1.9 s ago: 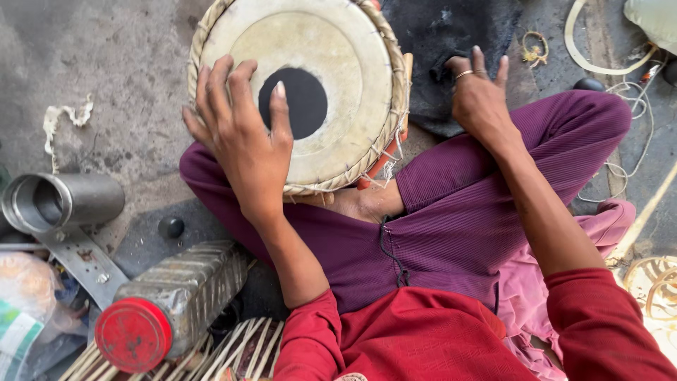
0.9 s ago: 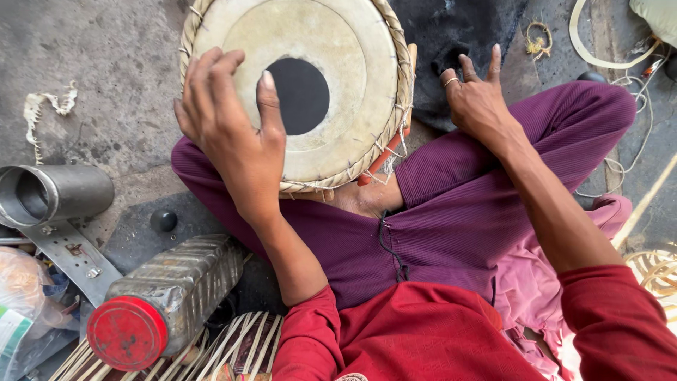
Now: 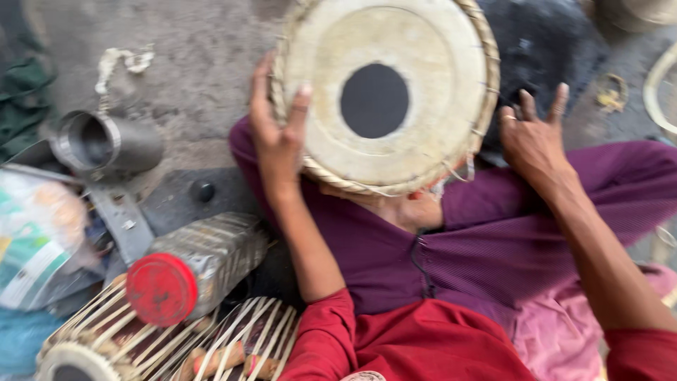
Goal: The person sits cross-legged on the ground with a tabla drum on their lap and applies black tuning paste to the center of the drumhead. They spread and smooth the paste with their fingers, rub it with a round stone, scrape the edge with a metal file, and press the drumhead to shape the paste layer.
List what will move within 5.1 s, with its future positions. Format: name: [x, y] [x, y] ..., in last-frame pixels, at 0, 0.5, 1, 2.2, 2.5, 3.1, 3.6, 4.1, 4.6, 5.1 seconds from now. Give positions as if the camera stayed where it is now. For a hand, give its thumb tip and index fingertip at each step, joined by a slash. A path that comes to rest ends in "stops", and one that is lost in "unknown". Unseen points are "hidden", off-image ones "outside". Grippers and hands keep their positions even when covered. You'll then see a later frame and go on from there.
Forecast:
large tabla drum with cream head: [385, 87] [389, 77] [376, 80] [376, 103] [374, 104] [370, 106] [371, 93] [373, 88] [363, 98] [370, 97]
left hand: [312, 88]/[278, 53] [327, 81]/[276, 42] [441, 231]/[478, 169] [297, 78]/[282, 62] [294, 82]/[276, 62] [289, 77]/[270, 58] [290, 76]/[280, 57] [293, 84]/[274, 61] [282, 76]/[264, 54] [288, 87]/[272, 70]
right hand: [515, 121]/[512, 105] [537, 103]/[540, 88] [535, 100]/[541, 82] [537, 116]/[531, 105] [536, 105]/[541, 99] [506, 124]/[497, 112] [559, 75]/[593, 44] [608, 32]/outside [528, 93]/[534, 69] [510, 105]/[523, 85]

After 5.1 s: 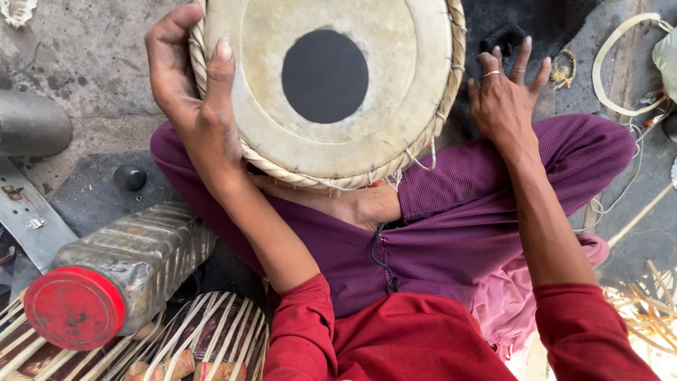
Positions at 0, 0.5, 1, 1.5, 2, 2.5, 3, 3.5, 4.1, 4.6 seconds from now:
large tabla drum with cream head: [328, 69] [326, 70] [326, 57] [327, 62] [379, 76] [388, 107] [405, 114] [403, 122] stops
left hand: [225, 51]/[203, 27] [223, 52]/[199, 28] [220, 43]/[196, 10] [230, 49]/outside [292, 145]/[247, 121] [251, 54]/[254, 30] [380, 71]/outside [370, 78]/outside [361, 78]/[348, 17] [358, 75]/[345, 6]
right hand: [470, 81]/[483, 60] [463, 78]/[488, 67] [519, 51]/[536, 36] [517, 53]/[528, 35] [547, 42]/[579, 4] [515, 108]/[621, 59] [441, 166]/[421, 146] [438, 204]/[422, 189] [456, 199]/[428, 173] [444, 190]/[424, 179]

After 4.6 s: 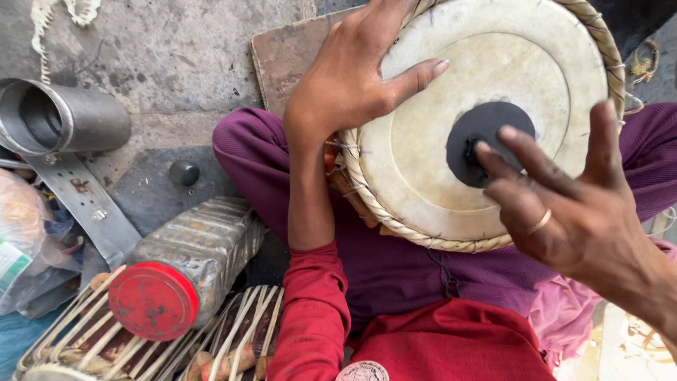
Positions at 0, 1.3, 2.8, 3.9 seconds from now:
right hand: [513, 189]/[496, 177] [540, 173]/[523, 143] [547, 180]/[531, 144] [537, 194]/[516, 168]

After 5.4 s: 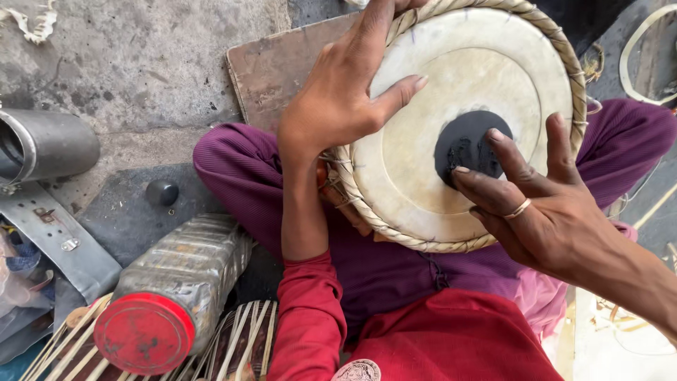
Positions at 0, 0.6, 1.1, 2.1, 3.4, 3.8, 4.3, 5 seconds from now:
left hand: [422, 81]/outside [419, 91]/[414, 19] [421, 91]/[419, 44] [419, 95]/[413, 73] [425, 98]/[419, 70] [422, 96]/[413, 75] [422, 101]/[413, 76] [416, 100]/[404, 82]
right hand: [487, 202]/[472, 170] [491, 210]/[474, 189] [501, 208]/[488, 183] [511, 185]/[487, 162] [509, 176]/[506, 155] [479, 201]/[464, 189] [484, 213]/[487, 192] [478, 208]/[471, 189]

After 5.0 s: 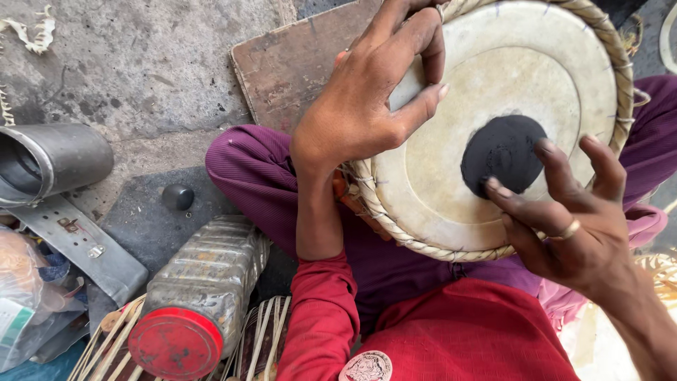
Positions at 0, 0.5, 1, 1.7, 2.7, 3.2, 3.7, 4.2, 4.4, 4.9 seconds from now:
large tabla drum with cream head: [490, 125] [491, 123] [491, 124] [495, 120] [494, 127] [497, 125] [500, 129] [501, 128] [503, 130] [505, 134]
left hand: [431, 93]/[418, 75] [436, 92]/[434, 63] [435, 97]/[428, 68] [463, 95]/outside [449, 95]/[442, 50] [451, 94]/[450, 53] [445, 96]/[443, 56] [448, 100]/[441, 59] [454, 97]/[449, 64] [451, 102]/[437, 69]
right hand: [499, 203]/[491, 185] [527, 173]/[529, 150] [505, 179]/[498, 160] [559, 162]/[561, 138] [531, 173]/[527, 148] [529, 171]/[534, 146] [532, 166]/[522, 137] [532, 169]/[528, 141] [518, 179]/[511, 155] [496, 199]/[495, 176]

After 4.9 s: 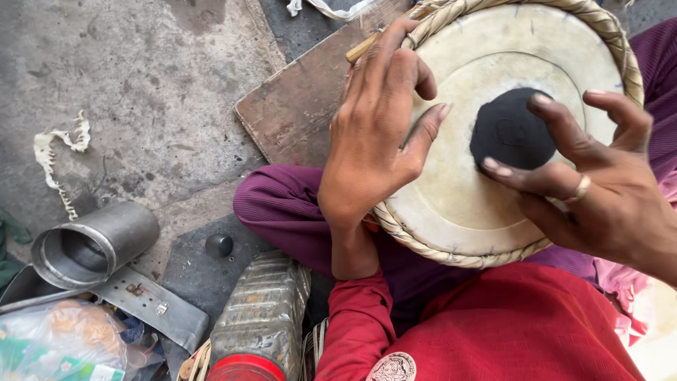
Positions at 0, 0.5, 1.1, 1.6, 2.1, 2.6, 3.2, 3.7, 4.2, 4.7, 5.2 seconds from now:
left hand: [443, 108]/[421, 84] [442, 108]/[418, 89] [439, 110]/[418, 91] [438, 113]/[417, 93] [374, 96]/[326, 75] [427, 92]/[406, 24] [426, 84]/[409, 8] [431, 86]/[408, 17] [434, 90]/[410, 27] [439, 83]/[411, 22] [432, 86]/[404, 25]
right hand: [514, 189]/[505, 170] [521, 182]/[516, 164] [526, 177]/[536, 160] [538, 141]/[538, 115] [578, 113]/[589, 72] [526, 149]/[508, 123] [519, 160]/[502, 136] [515, 174]/[501, 128] [520, 159]/[515, 127] [517, 139]/[497, 110] [497, 163]/[477, 146]

